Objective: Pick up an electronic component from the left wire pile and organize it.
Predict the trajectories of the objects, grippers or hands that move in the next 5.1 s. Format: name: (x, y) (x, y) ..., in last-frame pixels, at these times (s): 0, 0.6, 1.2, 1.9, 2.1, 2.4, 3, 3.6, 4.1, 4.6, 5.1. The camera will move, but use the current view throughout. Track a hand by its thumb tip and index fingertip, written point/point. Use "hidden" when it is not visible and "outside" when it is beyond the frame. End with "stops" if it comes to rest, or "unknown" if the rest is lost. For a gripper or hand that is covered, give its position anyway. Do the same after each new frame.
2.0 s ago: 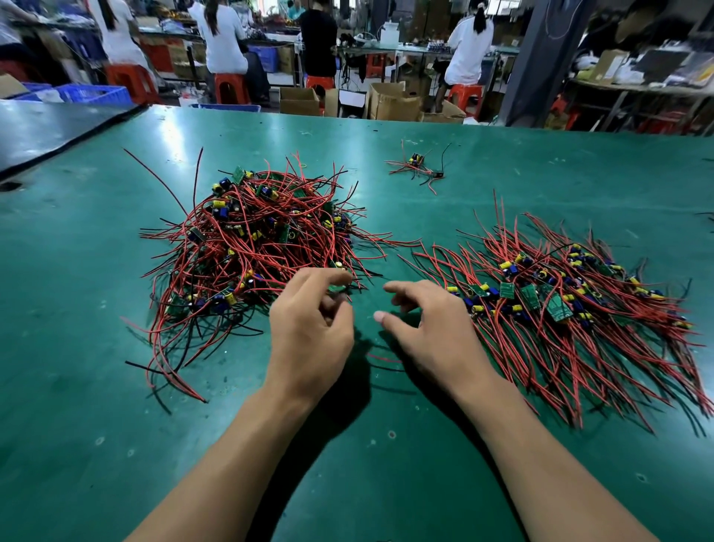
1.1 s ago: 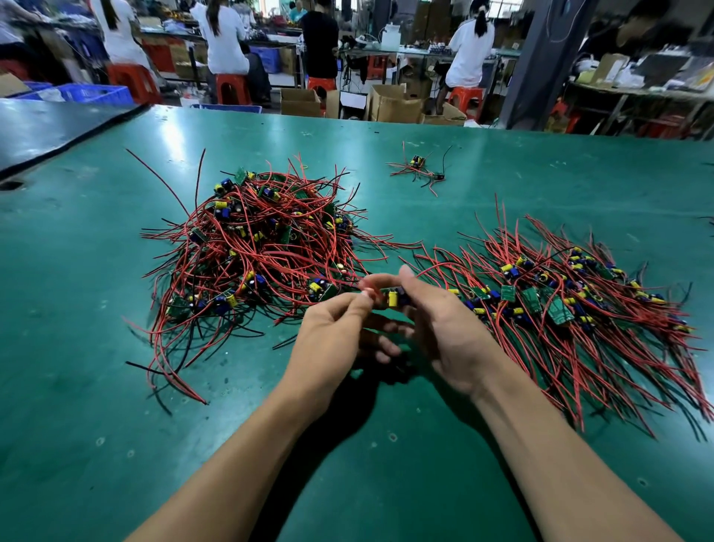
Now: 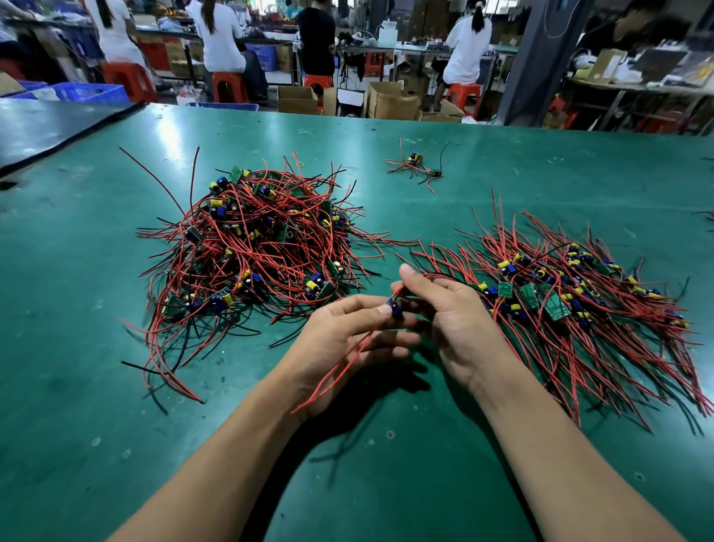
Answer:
small circuit board with red wires: (395, 308) (378, 326) (381, 338) (374, 333) (378, 341) (378, 344) (377, 350) (375, 348) (376, 352) (382, 360) (380, 320)
left hand: (394, 309)/(401, 309) (383, 306)/(392, 315) (394, 310)/(406, 327) (383, 308)/(390, 326) (389, 320)/(394, 336) (387, 318)/(392, 334) (390, 324)/(391, 336) (388, 321)/(390, 336) (392, 331)/(395, 346) (398, 335)/(400, 351) (347, 274)/(388, 305)
right hand: (395, 271)/(393, 292) (377, 280)/(365, 298) (383, 275)/(367, 301) (421, 255)/(405, 286) (429, 256)/(420, 295) (408, 266)/(393, 304) (416, 270)/(402, 285) (425, 256)/(406, 288) (417, 269)/(400, 283) (443, 261)/(439, 278) (435, 255)/(404, 278)

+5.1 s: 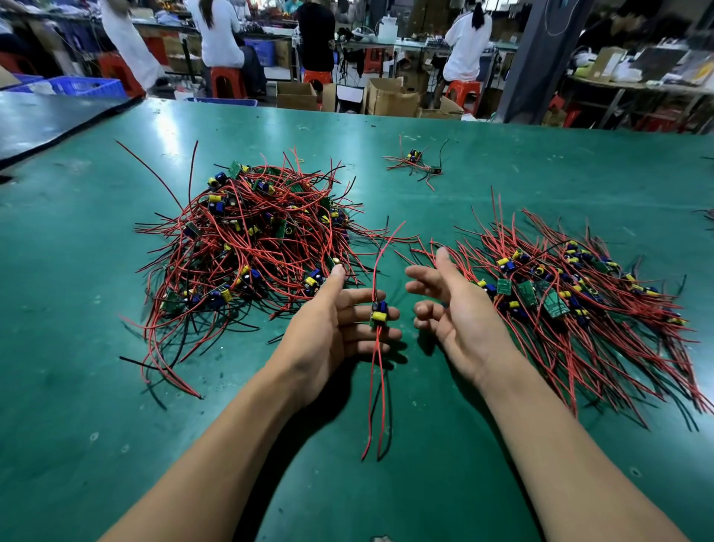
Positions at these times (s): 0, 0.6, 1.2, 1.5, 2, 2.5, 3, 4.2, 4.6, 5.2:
small circuit board with red wires: (379, 314) (363, 270) (386, 318) (385, 330) (381, 331) (384, 340) (375, 333) (371, 337) (378, 348) (376, 349)
left hand: (347, 269)/(387, 300) (356, 274)/(362, 261) (387, 302)/(386, 304) (390, 317)/(383, 312) (382, 316)/(384, 320) (389, 320)/(399, 327) (384, 313)/(397, 325) (389, 310)/(395, 321) (396, 326)/(404, 342) (395, 321)/(402, 337)
right hand: (434, 250)/(403, 273) (385, 262)/(378, 289) (378, 289)/(383, 303) (383, 296)/(373, 295) (382, 299)/(369, 283) (379, 298)/(372, 296) (372, 298)/(360, 298) (381, 289)/(371, 297) (411, 263)/(406, 279) (416, 252)/(397, 270)

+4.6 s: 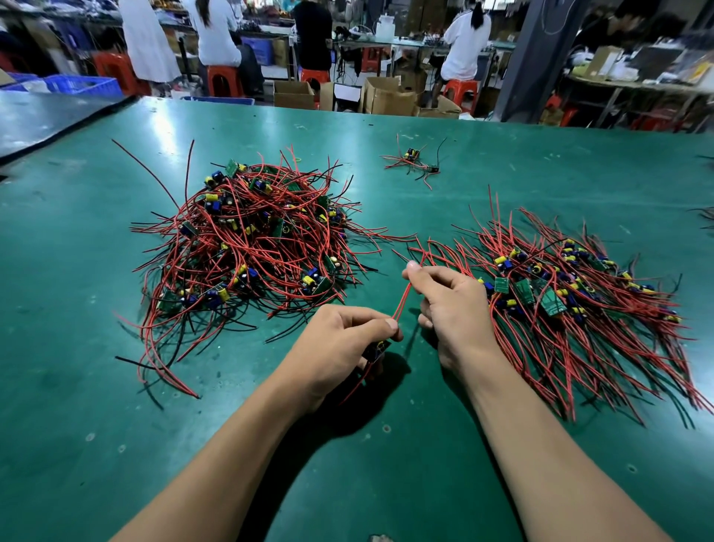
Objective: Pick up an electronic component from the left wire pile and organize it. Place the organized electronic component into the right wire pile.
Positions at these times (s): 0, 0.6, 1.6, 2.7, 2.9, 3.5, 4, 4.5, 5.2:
small circuit board with red wires: (377, 348) (375, 348) (378, 352) (462, 281) hidden hidden hidden hidden hidden
small circuit board with red wires: (311, 277) (311, 277) (311, 277) (311, 277) (311, 277) (333, 290) (335, 291) (371, 291) (436, 242)
left hand: (395, 326)/(402, 342) (393, 321)/(401, 336) (399, 321)/(399, 341) (343, 291)/(346, 279) (320, 297)/(311, 266) (338, 296)/(328, 281) (338, 294)/(336, 284) (360, 296)/(367, 283) (332, 286)/(331, 273)
right hand: (410, 262)/(404, 279) (414, 251)/(396, 269) (443, 244)/(423, 265) (447, 271)/(453, 250) (397, 286)/(393, 277) (419, 288)/(421, 297) (371, 307)/(374, 310) (367, 312)/(361, 279) (436, 245)/(405, 229)

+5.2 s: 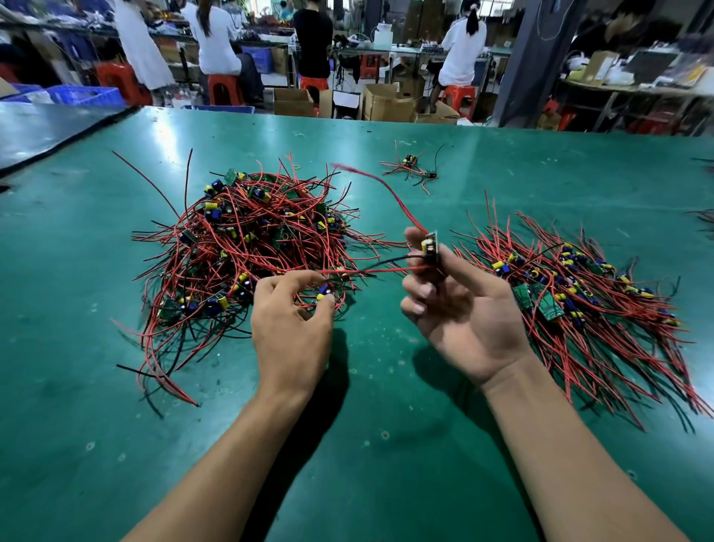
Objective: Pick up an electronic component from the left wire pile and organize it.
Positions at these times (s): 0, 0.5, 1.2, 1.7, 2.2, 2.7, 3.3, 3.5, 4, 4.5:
small circuit board with red wires: (431, 250) (357, 295) (372, 332) (365, 340) (376, 350) (370, 347) (368, 361) (371, 364) (360, 348) (359, 361)
right hand: (432, 252)/(401, 237) (361, 299)/(354, 278) (379, 288)/(384, 307) (369, 298)/(358, 302) (405, 270)/(395, 284) (387, 278)/(375, 295) (404, 272)/(410, 275) (417, 264)/(411, 277) (385, 287)/(375, 292) (399, 276)/(407, 279)

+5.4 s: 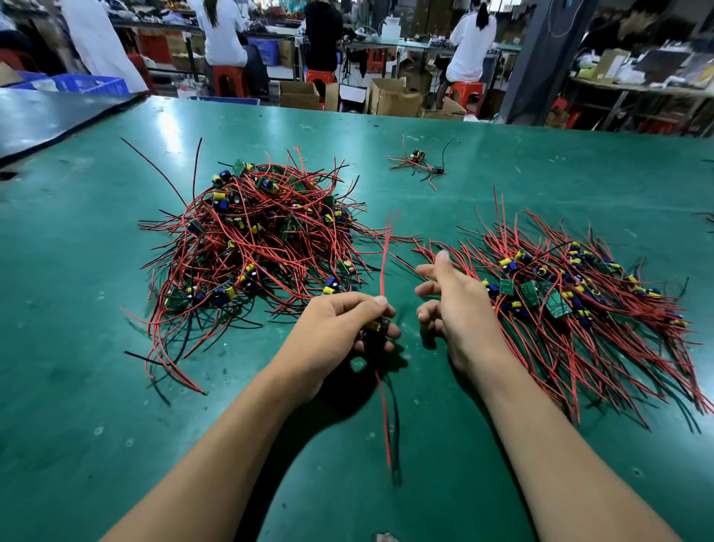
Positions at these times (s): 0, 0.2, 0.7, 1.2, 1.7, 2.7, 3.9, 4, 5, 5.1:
small circuit board with red wires: (375, 330) (364, 305) (373, 268) (385, 299) (394, 323) (380, 345) (372, 346) (371, 352) (389, 330) (389, 326)
left hand: (383, 302)/(393, 319) (360, 279)/(370, 288) (358, 284)/(360, 270) (383, 288)/(402, 299) (390, 309)/(398, 308) (392, 320)/(400, 328) (393, 320)/(400, 329) (395, 327)/(401, 338) (374, 278)/(394, 304) (366, 271)/(391, 294)
right hand: (433, 253)/(413, 274) (381, 308)/(383, 308) (385, 265)/(388, 290) (390, 278)/(401, 292) (391, 279)/(380, 293) (396, 271)/(382, 293) (394, 281)/(381, 293) (404, 274)/(391, 285) (433, 245)/(404, 273) (414, 253)/(398, 277)

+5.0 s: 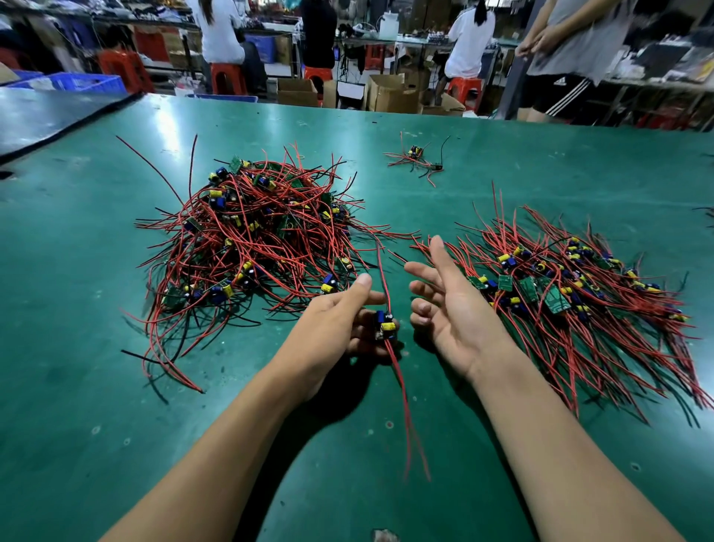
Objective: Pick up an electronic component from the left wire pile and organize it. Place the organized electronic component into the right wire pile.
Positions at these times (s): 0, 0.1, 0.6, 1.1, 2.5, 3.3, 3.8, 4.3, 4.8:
small circuit board with red wires: (386, 326) (386, 323) (441, 273) hidden hidden hidden hidden hidden hidden
small circuit board with red wires: (346, 264) (346, 264) (346, 264) (346, 264) (409, 314) (393, 315) (392, 305) (377, 329) (375, 328)
wired board with blue and yellow parts: (329, 284) (329, 284) (332, 286) (335, 288) (326, 283) (314, 293) stops
left hand: (370, 275)/(391, 300) (363, 267)/(388, 290) (360, 288)/(361, 268) (335, 296)/(340, 272) (333, 288)/(338, 271) (396, 287)/(415, 301) (398, 292)/(410, 291) (378, 315)/(378, 314) (380, 314)/(385, 317)
right hand: (430, 241)/(401, 269) (411, 248)/(396, 273) (428, 272)/(432, 247) (395, 289)/(396, 276) (416, 276)/(418, 258) (394, 262)/(381, 271) (386, 265)/(369, 284) (372, 296)/(365, 295) (374, 297)/(372, 298)

